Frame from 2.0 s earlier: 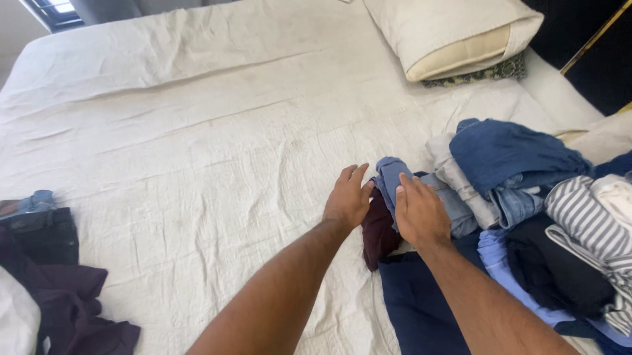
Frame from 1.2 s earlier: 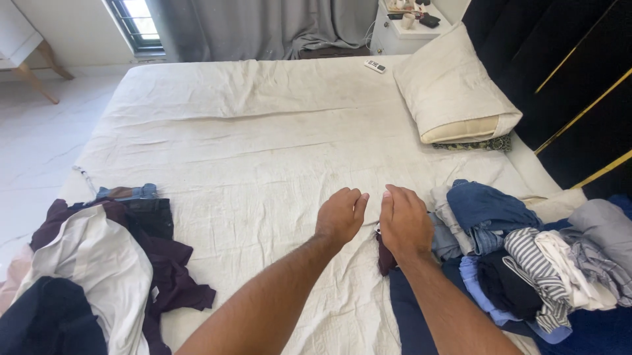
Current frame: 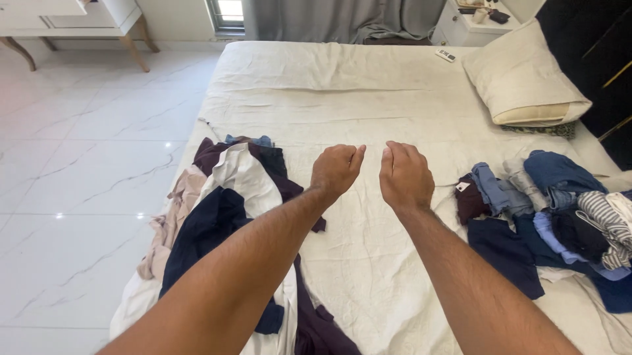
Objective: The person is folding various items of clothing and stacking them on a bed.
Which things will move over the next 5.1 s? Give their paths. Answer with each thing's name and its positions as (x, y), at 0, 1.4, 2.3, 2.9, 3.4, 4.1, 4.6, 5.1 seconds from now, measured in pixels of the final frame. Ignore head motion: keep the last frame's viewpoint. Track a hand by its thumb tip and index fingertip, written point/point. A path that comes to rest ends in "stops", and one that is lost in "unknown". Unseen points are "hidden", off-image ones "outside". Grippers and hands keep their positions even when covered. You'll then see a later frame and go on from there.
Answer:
navy blue button-up shirt: (209, 229) (209, 229) (225, 308) (230, 299) (225, 291) (274, 253) (349, 193) (471, 151)
left hand: (363, 147)/(350, 169) (187, 194)/(187, 201) (221, 246)/(219, 227) (221, 227)/(224, 224) (249, 203)/(257, 208) (310, 105)/(319, 116) (438, 16)/outside (511, 41)/(521, 49)
right hand: (388, 151)/(389, 147) (198, 206)/(209, 198) (213, 221)/(223, 213) (215, 223)/(225, 215) (233, 222)/(267, 203) (293, 137)/(308, 132) (460, 29)/(447, 26) outside

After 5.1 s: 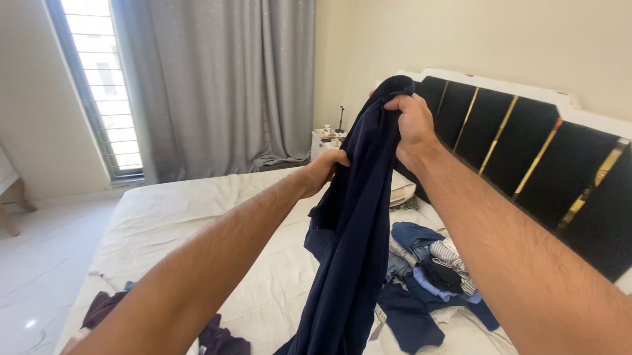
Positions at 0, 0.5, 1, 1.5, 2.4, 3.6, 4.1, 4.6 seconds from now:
navy blue button-up shirt: (355, 222) (406, 212) (421, 217) (412, 218) (403, 219) (371, 212) (370, 205) (372, 203)
left hand: (347, 162)/(355, 163) (388, 140)/(394, 138) (369, 192)/(375, 185) (373, 132)/(369, 142) (355, 135)/(352, 146) (311, 127)/(311, 138) (323, 136)/(325, 144) (357, 158)/(358, 168)
right hand: (390, 104)/(374, 94) (471, 104)/(454, 109) (495, 124)/(477, 130) (488, 144)/(480, 134) (480, 184)/(479, 196) (464, 183)/(455, 193) (452, 169)/(449, 176) (406, 156)/(405, 165)

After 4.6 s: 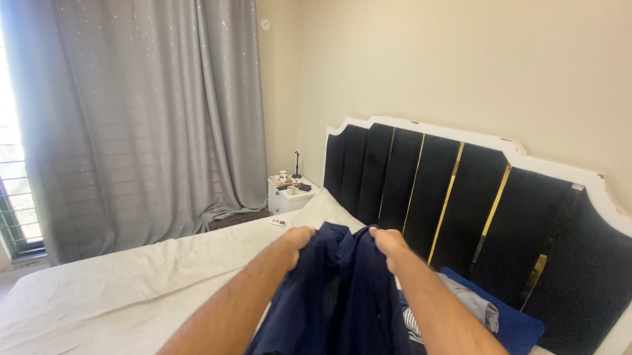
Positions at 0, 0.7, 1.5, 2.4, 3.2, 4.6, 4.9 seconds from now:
navy blue button-up shirt: (336, 301) (348, 305) (342, 297) (342, 287) (329, 271) (350, 296) (349, 294)
left hand: (315, 231)/(317, 242) (334, 202)/(341, 208) (336, 211)/(341, 218) (344, 167)/(337, 161) (321, 160)/(317, 154) (341, 181)/(339, 185) (345, 179)/(336, 186)
right hand: (372, 228)/(371, 237) (346, 227)/(343, 224) (363, 201)/(350, 199) (383, 263)/(374, 251) (415, 264)/(404, 258) (356, 281)/(351, 279) (357, 293)/(356, 298)

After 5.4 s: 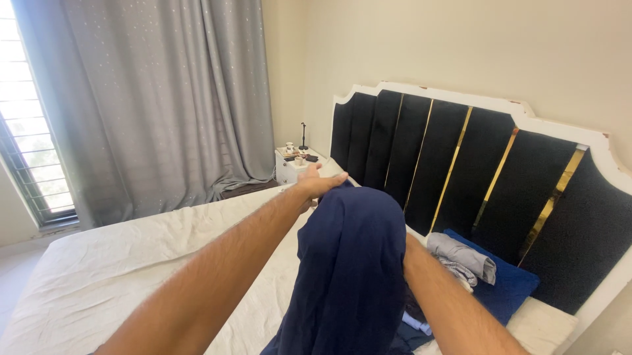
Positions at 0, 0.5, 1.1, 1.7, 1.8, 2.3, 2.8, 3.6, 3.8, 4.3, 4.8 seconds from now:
navy blue button-up shirt: (351, 266) (367, 275) (384, 284) (373, 272) (373, 270) (379, 253) (378, 237) (387, 244) (381, 248) (366, 233) (384, 238)
left hand: (339, 180)/(313, 165) (364, 229)/(365, 216) (373, 241)/(373, 234) (348, 203)/(360, 224) (347, 203)/(361, 225) (345, 198)/(369, 213) (327, 199)/(368, 195) (366, 212)/(367, 201) (393, 215)/(365, 208) (337, 224)/(375, 215) (369, 235)/(350, 219)
right hand: (357, 227)/(357, 211) (364, 229)/(358, 225) (382, 222)/(367, 250) (382, 226)/(381, 233) (390, 219)/(380, 230) (398, 214)/(387, 223) (384, 212)/(372, 205) (403, 225)/(377, 216) (410, 212)/(380, 215) (397, 210)/(377, 209) (420, 232)/(390, 217)

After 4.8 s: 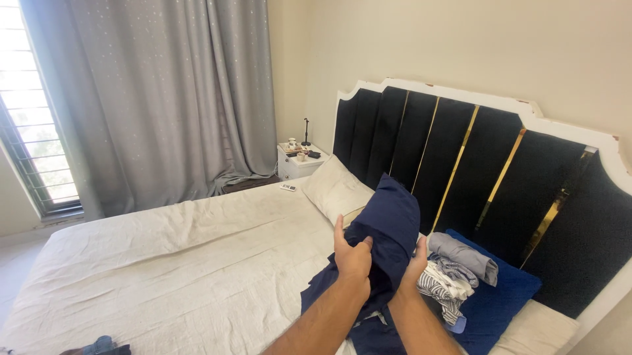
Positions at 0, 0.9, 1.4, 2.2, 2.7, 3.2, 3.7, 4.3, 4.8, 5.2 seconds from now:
navy blue button-up shirt: (385, 242) (361, 233) (379, 249) (360, 252) (369, 251) (367, 264) (387, 267) (392, 296) (386, 313) (385, 321)
left hand: (369, 239)/(350, 221) (331, 224)/(357, 212) (356, 244)/(352, 205) (347, 241)/(369, 245) (355, 238)/(355, 240) (313, 247)/(356, 254) (379, 256)/(367, 254) (384, 289)/(375, 288) (378, 307)/(368, 310) (379, 317)/(368, 321)
right hand: (422, 236)/(391, 220) (392, 218)/(367, 217) (413, 224)/(388, 210) (383, 224)/(372, 225) (386, 232)/(371, 238) (383, 240)/(373, 242) (386, 250)/(392, 241) (395, 281)/(396, 274) (389, 298)/(390, 294) (390, 304)/(390, 295)

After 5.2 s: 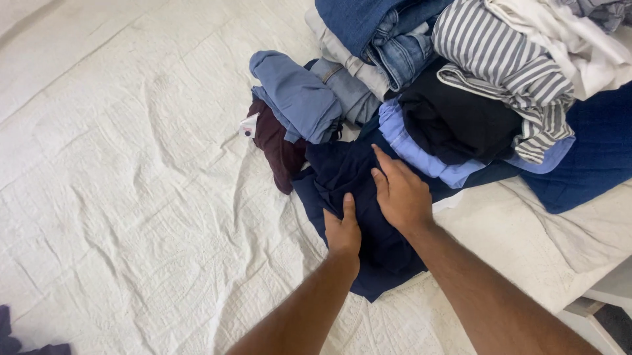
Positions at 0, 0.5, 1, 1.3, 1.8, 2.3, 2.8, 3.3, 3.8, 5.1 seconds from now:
navy blue button-up shirt: (360, 202) (352, 208) (352, 200) (348, 196) (346, 200) (349, 205) (343, 206) (344, 210) (335, 213) (335, 213)
left hand: (348, 196)/(329, 194) (338, 205)/(320, 205) (353, 194)/(350, 166) (341, 187)/(337, 162) (341, 189)/(338, 163) (343, 190)/(338, 165) (342, 188)/(336, 163) (341, 199)/(338, 169) (329, 240)/(331, 200) outside
right hand: (374, 172)/(376, 146) (360, 185)/(356, 153) (353, 195)/(351, 170) (346, 193)/(347, 166) (345, 193)/(346, 167) (346, 196)/(346, 176) (342, 201)/(343, 178) (344, 205)/(348, 178) (338, 207)/(354, 174) outside

